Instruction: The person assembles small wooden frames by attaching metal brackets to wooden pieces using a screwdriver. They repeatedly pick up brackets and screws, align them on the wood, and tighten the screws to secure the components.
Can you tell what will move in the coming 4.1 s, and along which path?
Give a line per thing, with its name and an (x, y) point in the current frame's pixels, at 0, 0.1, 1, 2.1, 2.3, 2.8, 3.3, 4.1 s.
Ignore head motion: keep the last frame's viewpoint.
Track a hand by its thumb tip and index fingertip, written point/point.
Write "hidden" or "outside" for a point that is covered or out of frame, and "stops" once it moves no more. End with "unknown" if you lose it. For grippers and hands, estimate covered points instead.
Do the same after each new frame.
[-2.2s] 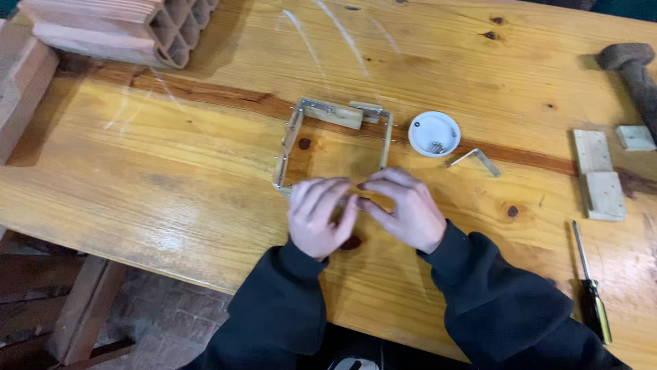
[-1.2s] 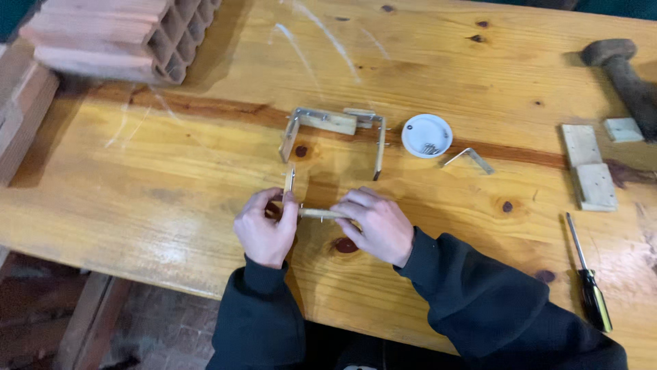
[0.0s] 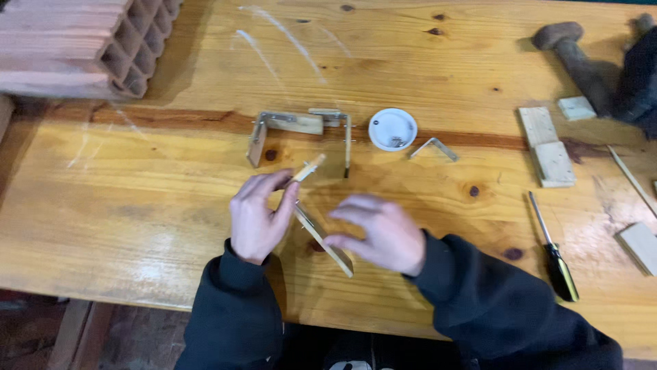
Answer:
L-shaped wooden corner with metal bracket: (304, 218) (324, 215) (406, 212) (432, 222) (420, 224) (412, 221) stops
black and yellow screwdriver: (550, 248) (550, 248) (550, 248) (546, 252) (497, 249) (467, 236) (465, 238) (470, 233)
small metal screw: (310, 166) (341, 168) (454, 191) (458, 190) (443, 188) (429, 182) stops
left hand: (290, 181)/(287, 170) (319, 180)/(320, 171) (438, 188)/(443, 184) (452, 191)/(452, 183) (436, 193)/(434, 184) (422, 191)/(417, 184) (422, 190)/(424, 179) (422, 188)/(424, 179)
right hand: (328, 241)/(327, 221) (365, 216)/(364, 198) (462, 196)/(461, 187) (555, 268)/(554, 258) (506, 265)/(493, 275) (472, 244)/(466, 260) (470, 244)/(463, 258) (474, 237)/(466, 252)

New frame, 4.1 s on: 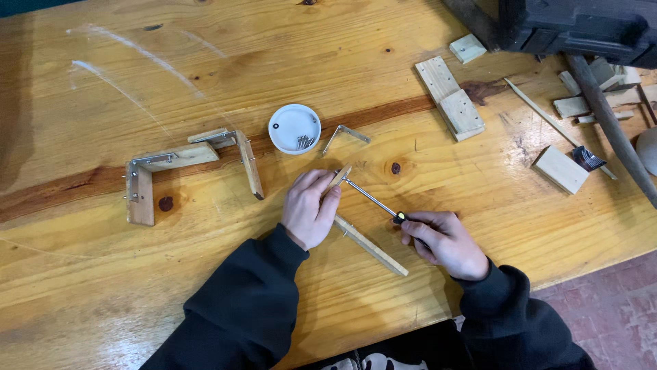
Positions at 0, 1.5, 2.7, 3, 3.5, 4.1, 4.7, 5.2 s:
right hand: (402, 223)/(400, 241) (402, 224)/(400, 241) (401, 223)/(402, 204) (407, 224)/(404, 209) (410, 223)/(402, 219) (408, 225)/(406, 215) stops

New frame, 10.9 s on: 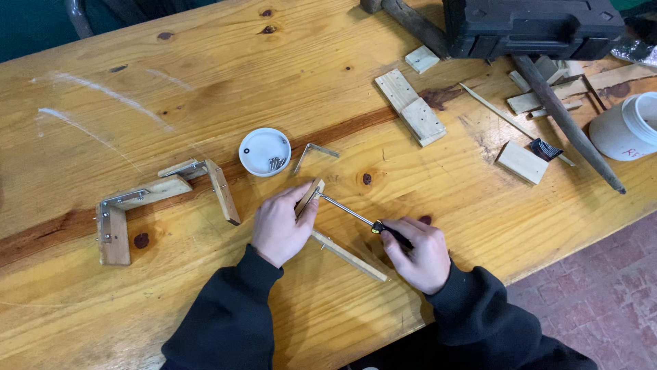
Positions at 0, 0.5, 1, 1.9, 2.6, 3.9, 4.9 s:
black and yellow screwdriver: (377, 226) (377, 225) (379, 223) (382, 221) (396, 208) stops
small metal screw: (320, 195) (319, 192) (319, 193) (318, 192) (317, 192) (312, 194) (337, 139)
right hand: (385, 233)/(377, 227) (388, 231)/(379, 224) (385, 229)/(381, 219) (385, 230)/(384, 218) (390, 218)/(399, 195) (319, 200)/(315, 197) (344, 132)/(342, 135)

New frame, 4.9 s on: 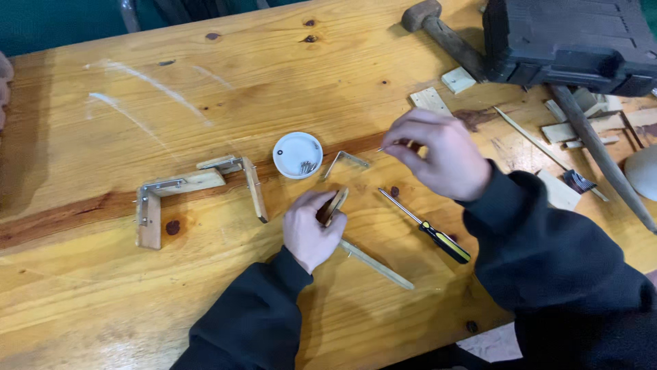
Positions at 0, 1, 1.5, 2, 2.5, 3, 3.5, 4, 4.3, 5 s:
L-shaped wooden corner with metal bracket: (346, 246) (342, 245) (340, 231) (342, 222) (346, 227) stops
black and yellow screwdriver: (424, 225) (424, 225) (424, 225) (424, 225) (422, 226) (392, 246) stops
left hand: (338, 213)/(337, 193) (336, 215)/(338, 196) (345, 212)/(337, 194) (365, 238)/(338, 196) (337, 203)/(334, 203) (338, 202)/(340, 199) (335, 201)/(338, 197) (337, 205)/(336, 198) stops
right hand: (388, 143)/(387, 146) (351, 192)/(338, 185) (352, 197)/(358, 195) (385, 207)/(387, 187) (424, 244)/(426, 227) (404, 258)/(392, 248) (401, 254)/(387, 252) (395, 260)/(392, 241) (400, 259)/(396, 241) (395, 263)/(394, 242)

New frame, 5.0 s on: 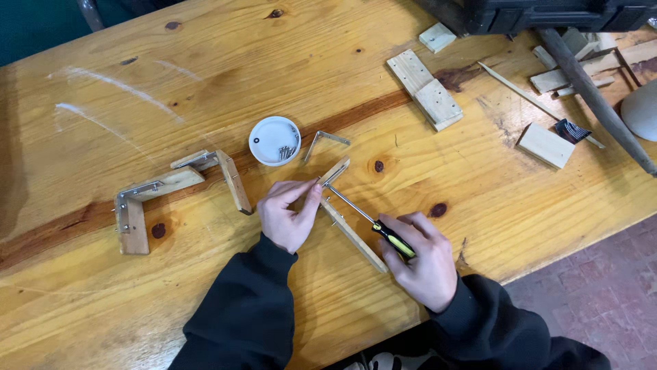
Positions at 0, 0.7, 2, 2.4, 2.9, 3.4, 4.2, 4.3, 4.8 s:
right hand: (381, 241)/(378, 220) (385, 239)/(377, 230) (386, 247)/(377, 218) (387, 241)/(380, 220) (387, 239)/(380, 219) (390, 239)/(381, 219) (394, 230)/(387, 222) (389, 233)/(388, 219) (386, 237)/(385, 221)

